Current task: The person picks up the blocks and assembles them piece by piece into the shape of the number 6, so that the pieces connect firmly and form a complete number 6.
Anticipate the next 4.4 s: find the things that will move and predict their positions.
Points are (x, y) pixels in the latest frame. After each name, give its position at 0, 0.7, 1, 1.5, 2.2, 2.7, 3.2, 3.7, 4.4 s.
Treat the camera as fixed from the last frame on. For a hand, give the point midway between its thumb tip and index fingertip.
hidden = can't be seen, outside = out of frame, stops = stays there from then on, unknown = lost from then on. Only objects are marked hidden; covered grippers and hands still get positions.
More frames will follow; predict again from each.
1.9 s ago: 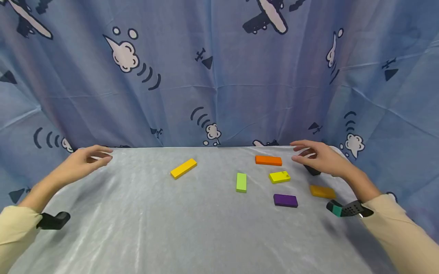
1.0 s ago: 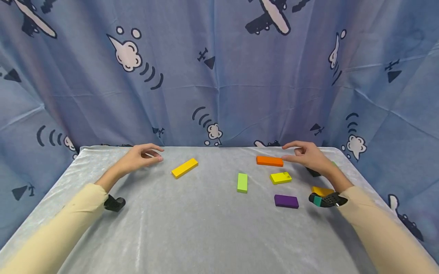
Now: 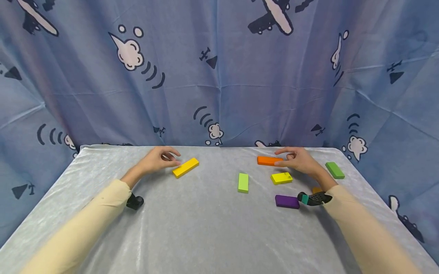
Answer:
orange block: (270, 161) (270, 161) (270, 160) (264, 155) (248, 152) (239, 150) (229, 151) (220, 151) (212, 155)
right hand: (282, 159) (281, 162) (281, 160) (275, 155) (260, 153) (250, 150) (240, 150) (231, 151) (223, 154)

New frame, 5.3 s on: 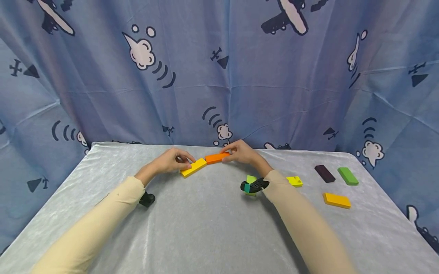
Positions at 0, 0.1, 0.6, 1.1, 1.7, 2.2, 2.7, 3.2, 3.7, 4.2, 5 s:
right hand: (228, 157) (228, 157) (228, 156) (232, 155) (232, 155) (234, 152) (251, 148) (264, 155) (282, 166) (295, 173) (301, 182)

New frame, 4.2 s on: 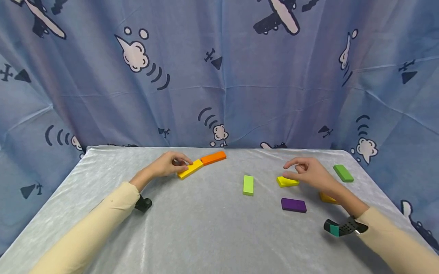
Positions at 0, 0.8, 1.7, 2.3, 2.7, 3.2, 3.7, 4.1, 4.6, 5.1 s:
short bright yellow block: (287, 181) (287, 181) (287, 180) (282, 174) (271, 174) (256, 173) (242, 174) (232, 175) (218, 177) (204, 180)
right hand: (291, 171) (297, 181) (297, 181) (291, 175) (280, 174) (266, 174) (252, 174) (241, 176) (228, 178) (214, 181)

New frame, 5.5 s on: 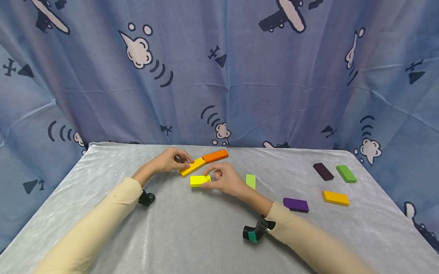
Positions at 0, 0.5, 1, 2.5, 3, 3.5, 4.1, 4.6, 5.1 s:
right hand: (209, 182) (204, 182) (201, 180) (202, 179) (210, 173) (228, 168) (256, 165) (274, 172) (297, 183)

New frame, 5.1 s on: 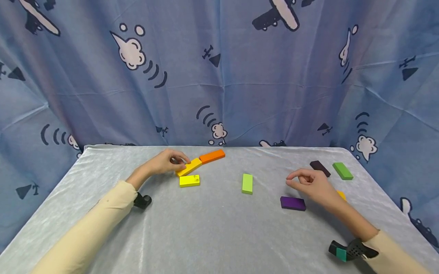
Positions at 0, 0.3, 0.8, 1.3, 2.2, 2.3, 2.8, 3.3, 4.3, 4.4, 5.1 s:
purple block: (293, 203) (293, 203) (293, 203) (293, 203) (284, 196) (283, 195) (276, 191) (265, 189) (246, 184) (244, 185) (231, 183)
right hand: (294, 181) (303, 189) (305, 199) (305, 204) (296, 197) (295, 196) (288, 191) (277, 188) (259, 185) (257, 185) (242, 183)

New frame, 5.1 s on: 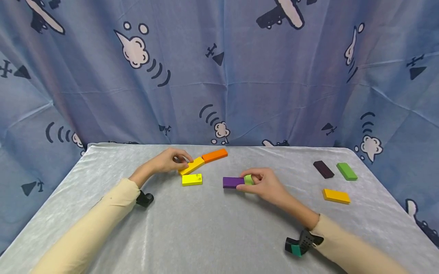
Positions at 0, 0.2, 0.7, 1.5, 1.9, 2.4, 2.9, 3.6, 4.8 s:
purple block: (234, 183) (231, 182) (226, 180) (214, 177) stops
right hand: (245, 183) (242, 183) (236, 181) (224, 178) stops

